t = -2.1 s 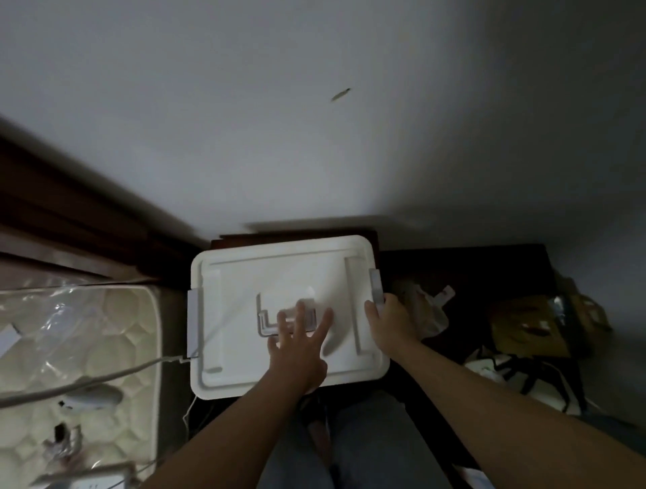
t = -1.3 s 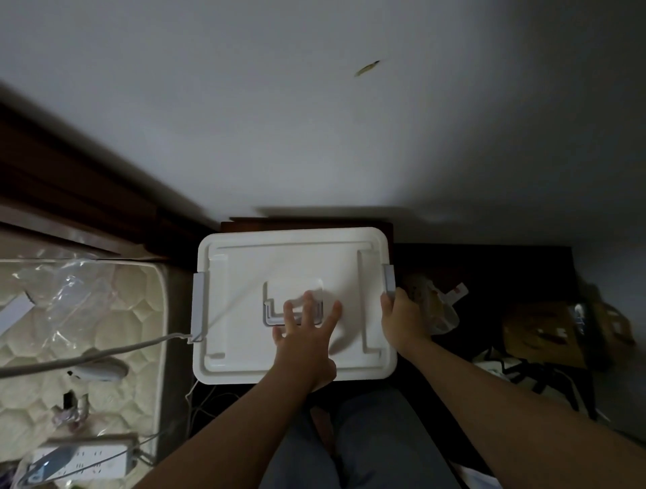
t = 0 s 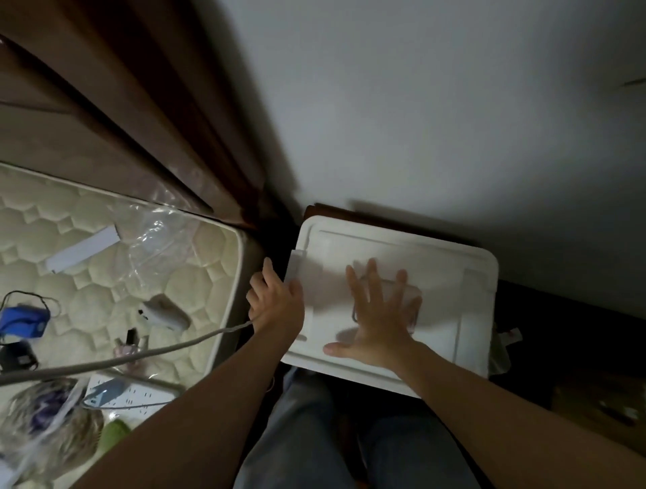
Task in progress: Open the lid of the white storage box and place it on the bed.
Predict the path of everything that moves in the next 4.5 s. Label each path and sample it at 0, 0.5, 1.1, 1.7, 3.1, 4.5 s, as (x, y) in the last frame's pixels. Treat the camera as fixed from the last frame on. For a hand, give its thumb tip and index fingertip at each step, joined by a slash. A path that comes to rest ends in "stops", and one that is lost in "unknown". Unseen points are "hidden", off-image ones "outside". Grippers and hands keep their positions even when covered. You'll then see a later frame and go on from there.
white storage box lid: (392, 305) (392, 305) (392, 305) (392, 305) (382, 325) (104, 388)
left hand: (294, 281)/(267, 261) (293, 275)/(291, 280) (291, 273)/(291, 275) (281, 281)/(273, 267) (315, 354)/(279, 324) (86, 461)/(50, 444)
right hand: (325, 347)/(354, 267) (320, 355)/(347, 275) (318, 361)/(345, 275) (320, 337)/(347, 274) (440, 382)/(483, 366) (251, 408)/(259, 374)

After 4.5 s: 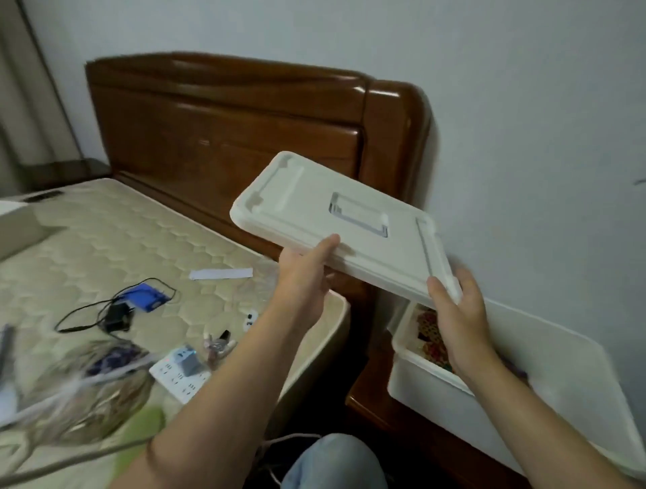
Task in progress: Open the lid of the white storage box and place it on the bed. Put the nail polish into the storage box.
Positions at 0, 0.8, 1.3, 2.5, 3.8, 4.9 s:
white storage box lid: (348, 222) outside outside hidden outside outside
clear nail polish bottle with white cap: hidden hidden hidden hidden (226, 339) (237, 357)
left hand: (336, 236)/(319, 222) outside outside (458, 333)/(453, 330) (191, 326)/(199, 318) (211, 334)/(210, 332)
right hand: (429, 276)/(437, 261) (41, 328)/(60, 341) outside (514, 340)/(524, 358) (251, 346)/(245, 333) (238, 356)/(237, 351)

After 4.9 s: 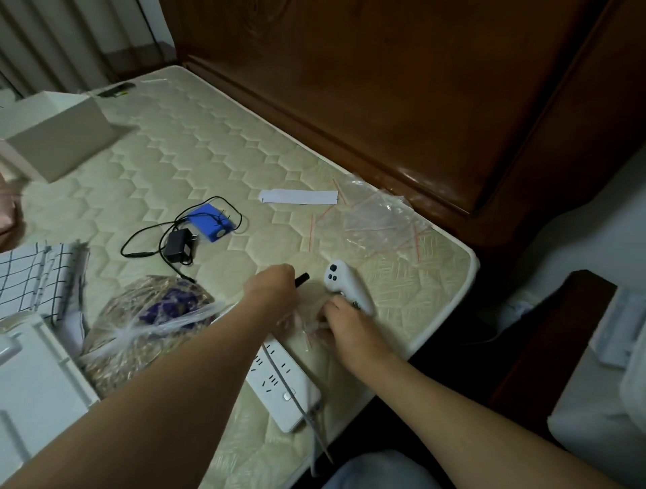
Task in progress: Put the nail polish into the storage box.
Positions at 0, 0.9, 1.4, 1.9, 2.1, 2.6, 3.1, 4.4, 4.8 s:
nail polish bottle with black cap: (299, 281) outside outside outside outside outside outside outside outside
clear nail polish bottle with white cap: (321, 325) hidden outside outside outside outside outside outside outside
left hand: (288, 287)/(287, 283) outside outside outside outside outside outside outside outside
right hand: (323, 325)/(321, 316) outside outside outside outside outside outside outside outside

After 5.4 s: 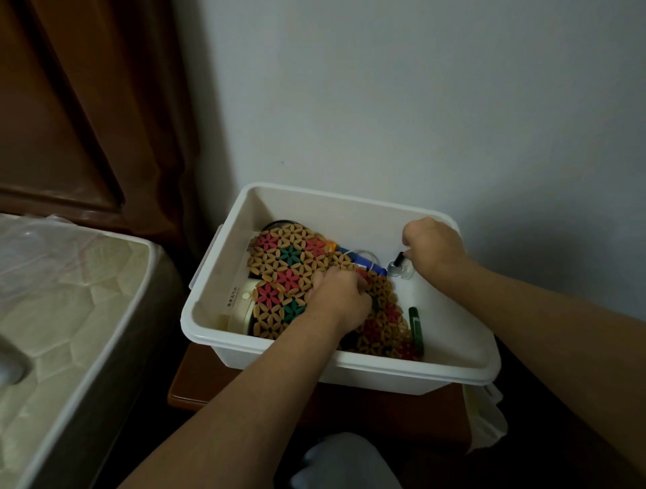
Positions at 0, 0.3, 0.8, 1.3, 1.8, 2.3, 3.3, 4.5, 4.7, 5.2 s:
pink nail polish bottle with white cap: hidden hidden hidden outside outside outside (278, 295) (412, 275) (409, 281) (405, 280)
pink nail polish bottle with white cap: hidden hidden hidden outside hidden hidden (167, 256) (377, 283) (368, 279) (372, 278)
left hand: (363, 289)/(365, 285) (297, 215)/(296, 248) outside outside outside outside (171, 258)/(171, 274) (380, 288)/(368, 298) (374, 288)/(362, 291) (375, 285)/(367, 282)
right hand: (420, 250)/(416, 243) (391, 197)/(406, 206) outside outside outside outside (267, 292)/(269, 284) (419, 274)/(416, 266) (417, 277)/(412, 270) (412, 270)/(410, 264)

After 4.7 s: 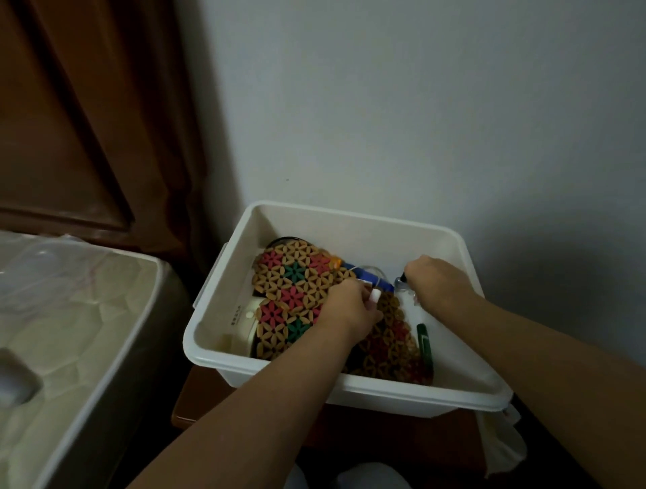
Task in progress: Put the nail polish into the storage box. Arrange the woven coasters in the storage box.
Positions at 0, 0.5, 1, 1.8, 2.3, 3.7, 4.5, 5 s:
pink nail polish bottle with white cap: (373, 297) (377, 296) (377, 294) (407, 289) (403, 292) (410, 291) stops
woven flower-pattern coaster: (294, 271) (294, 271) (294, 271) (294, 271) (294, 271) (294, 271) (302, 269) (327, 253)
left hand: (380, 307)/(368, 310) (381, 303)/(372, 301) (375, 302)/(369, 288) (374, 319)/(378, 312) (376, 323)/(379, 313) (318, 318)/(319, 290) (302, 291)/(274, 265) (310, 254)/(268, 226)
right hand: (425, 294)/(419, 287) (419, 287)/(417, 281) (411, 271)/(398, 267) (421, 288)/(417, 278) (419, 292)/(415, 282) (416, 351)/(412, 322) (346, 275)/(352, 268) (339, 267)/(341, 254)

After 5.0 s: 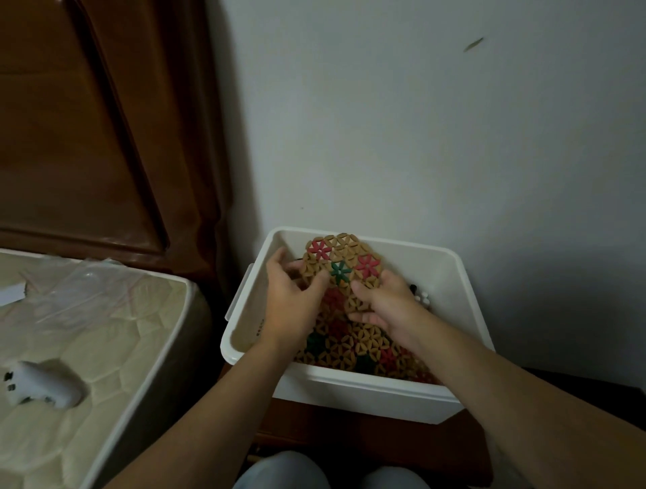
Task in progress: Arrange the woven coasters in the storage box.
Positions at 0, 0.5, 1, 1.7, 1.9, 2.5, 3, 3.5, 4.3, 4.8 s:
woven flower-pattern coaster: (340, 270) (293, 278) (278, 277) (309, 289) (355, 287) (360, 311) (330, 288) (317, 283) (337, 288) (365, 308)
woven flower-pattern coaster: (318, 343) (318, 343) (315, 340) (395, 322) (378, 317) (367, 309) (333, 287) (320, 281) (340, 286) (367, 305)
woven flower-pattern coaster: (382, 348) (382, 348) (382, 348) (382, 348) (382, 348) (382, 348) (382, 348) (363, 325) (415, 319) (378, 311)
left hand: (326, 271)/(289, 248) (278, 276)/(273, 264) (266, 275)/(260, 262) (287, 279)/(291, 268) (322, 287)/(337, 281) (341, 301)/(341, 286) (308, 285)/(307, 274) (297, 282)/(293, 271) (314, 285)/(316, 275) (325, 276)/(354, 282)
right hand: (350, 283)/(352, 272) (346, 308)/(346, 296) (321, 349)/(345, 319) (416, 286)/(399, 288) (399, 279)/(380, 279) (386, 274)/(396, 261) (400, 286)/(394, 271) (343, 357)/(364, 317) (418, 275)/(399, 275) (389, 269)/(375, 271)

